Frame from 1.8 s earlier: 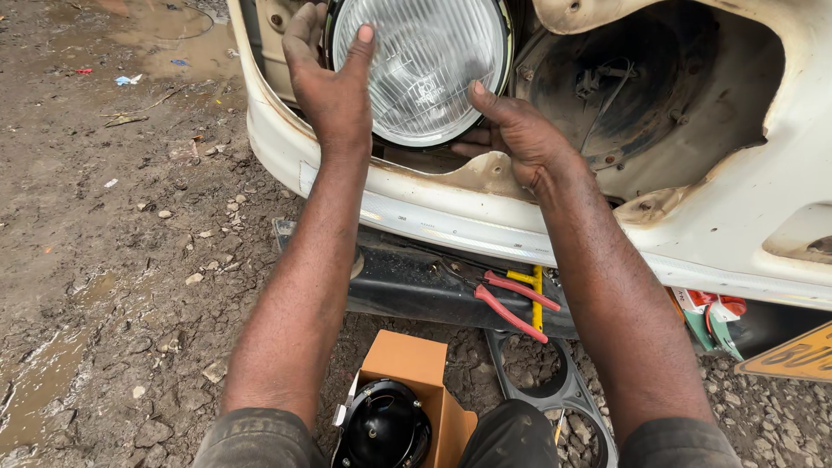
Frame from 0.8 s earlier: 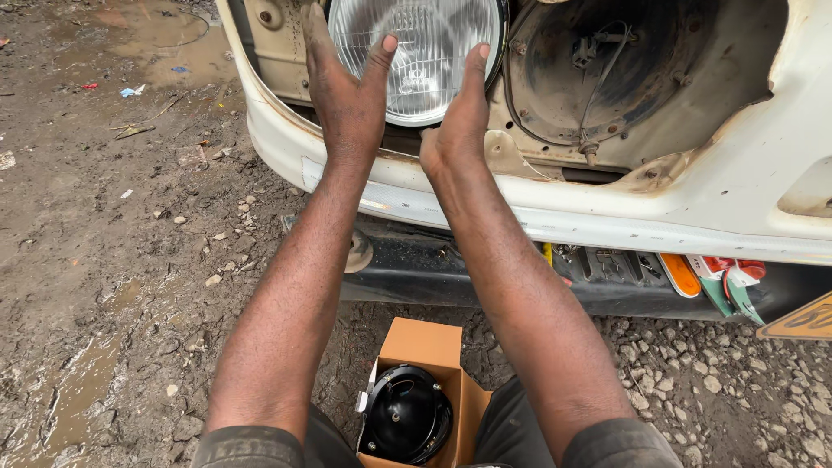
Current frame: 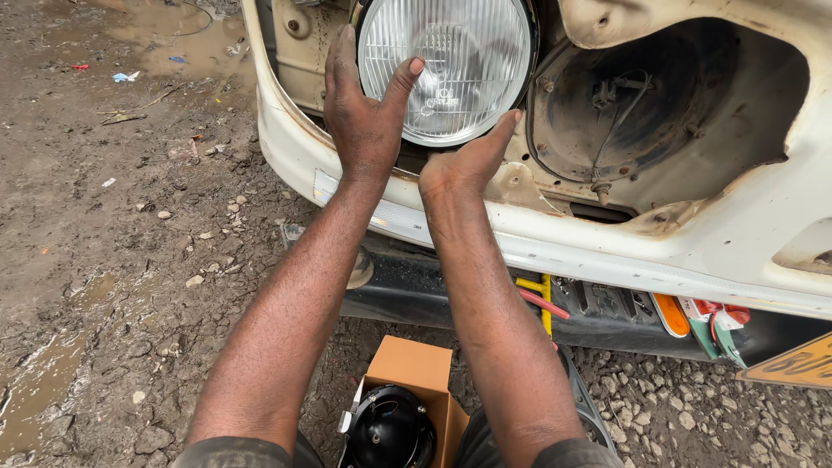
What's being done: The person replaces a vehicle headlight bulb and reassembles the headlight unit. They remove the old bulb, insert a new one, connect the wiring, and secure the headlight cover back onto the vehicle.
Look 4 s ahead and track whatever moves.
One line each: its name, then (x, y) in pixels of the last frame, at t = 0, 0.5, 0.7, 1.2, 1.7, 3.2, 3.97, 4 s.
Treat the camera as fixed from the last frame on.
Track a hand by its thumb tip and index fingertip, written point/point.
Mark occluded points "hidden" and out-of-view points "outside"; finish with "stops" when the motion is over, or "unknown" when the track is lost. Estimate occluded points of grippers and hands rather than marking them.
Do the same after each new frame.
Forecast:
round glass headlight unit: (445, 65) (441, 67) (443, 71) (444, 66) (445, 64) (456, 83) stops
left hand: (418, 71)/(346, 33) (407, 66)/(339, 32) (409, 66)/(346, 29) (405, 63)/(344, 29) (409, 64)/(346, 29) (433, 98)/(374, 34) stops
right hand: (515, 119)/(494, 104) (514, 125)/(480, 97) (512, 128)/(481, 100) (511, 130)/(485, 106) (516, 121)/(492, 107) (524, 118)/(505, 127) (527, 121)/(512, 127) (528, 121)/(512, 126)

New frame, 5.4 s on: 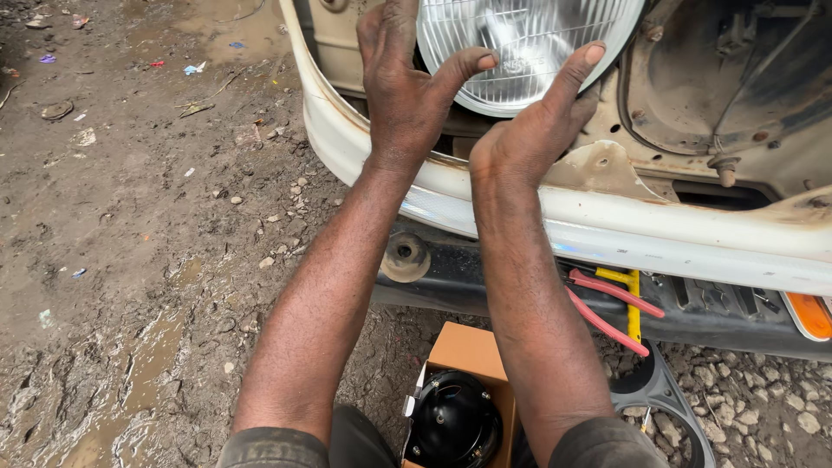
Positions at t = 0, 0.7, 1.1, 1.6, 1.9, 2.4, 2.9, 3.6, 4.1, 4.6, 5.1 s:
round glass headlight unit: (526, 39) (530, 23) (524, 21) outside (523, 4) (522, 0) outside outside outside (533, 15) (533, 12)
left hand: (490, 74)/outside (469, 60)/(391, 1) (468, 54)/outside (470, 39)/outside (470, 32)/outside (469, 35)/outside (464, 41)/outside (473, 38)/outside (488, 25)/outside (484, 24)/outside (489, 24)/outside
right hand: (593, 66)/(591, 71) (588, 73)/(573, 61) (573, 65)/(577, 74) (574, 51)/(575, 68) (578, 55)/(572, 59) (576, 52)/(580, 79) (573, 46)/(588, 60) (577, 46)/(574, 46) (608, 54)/(598, 71) (616, 58)/(604, 70) (609, 49)/(590, 71)

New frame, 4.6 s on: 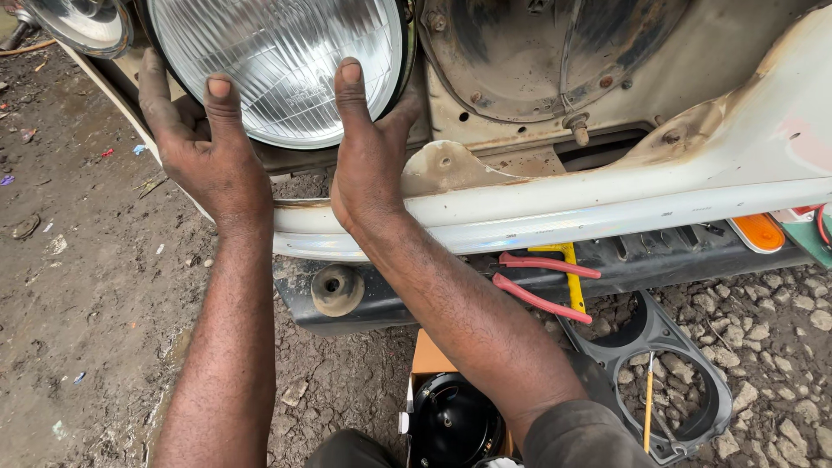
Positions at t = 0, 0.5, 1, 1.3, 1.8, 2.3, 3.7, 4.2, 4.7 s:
round glass headlight unit: (277, 55) (275, 52) (279, 37) (267, 37) (284, 46) (306, 56) (349, 146) (331, 136) (308, 123)
left hand: (223, 83)/(148, 67) (222, 83)/(148, 63) (224, 84)/(153, 61) (209, 71)/(145, 62) (222, 96)/(172, 75) (232, 109)/(174, 86) unknown
right hand: (351, 79)/(399, 74) (346, 70)/(389, 77) (354, 73)/(399, 83) (348, 74)/(400, 72) (342, 81)/(363, 52) (419, 87)/(391, 56) (384, 149)/(409, 100) (388, 140)/(407, 122) (354, 110)/(345, 87)

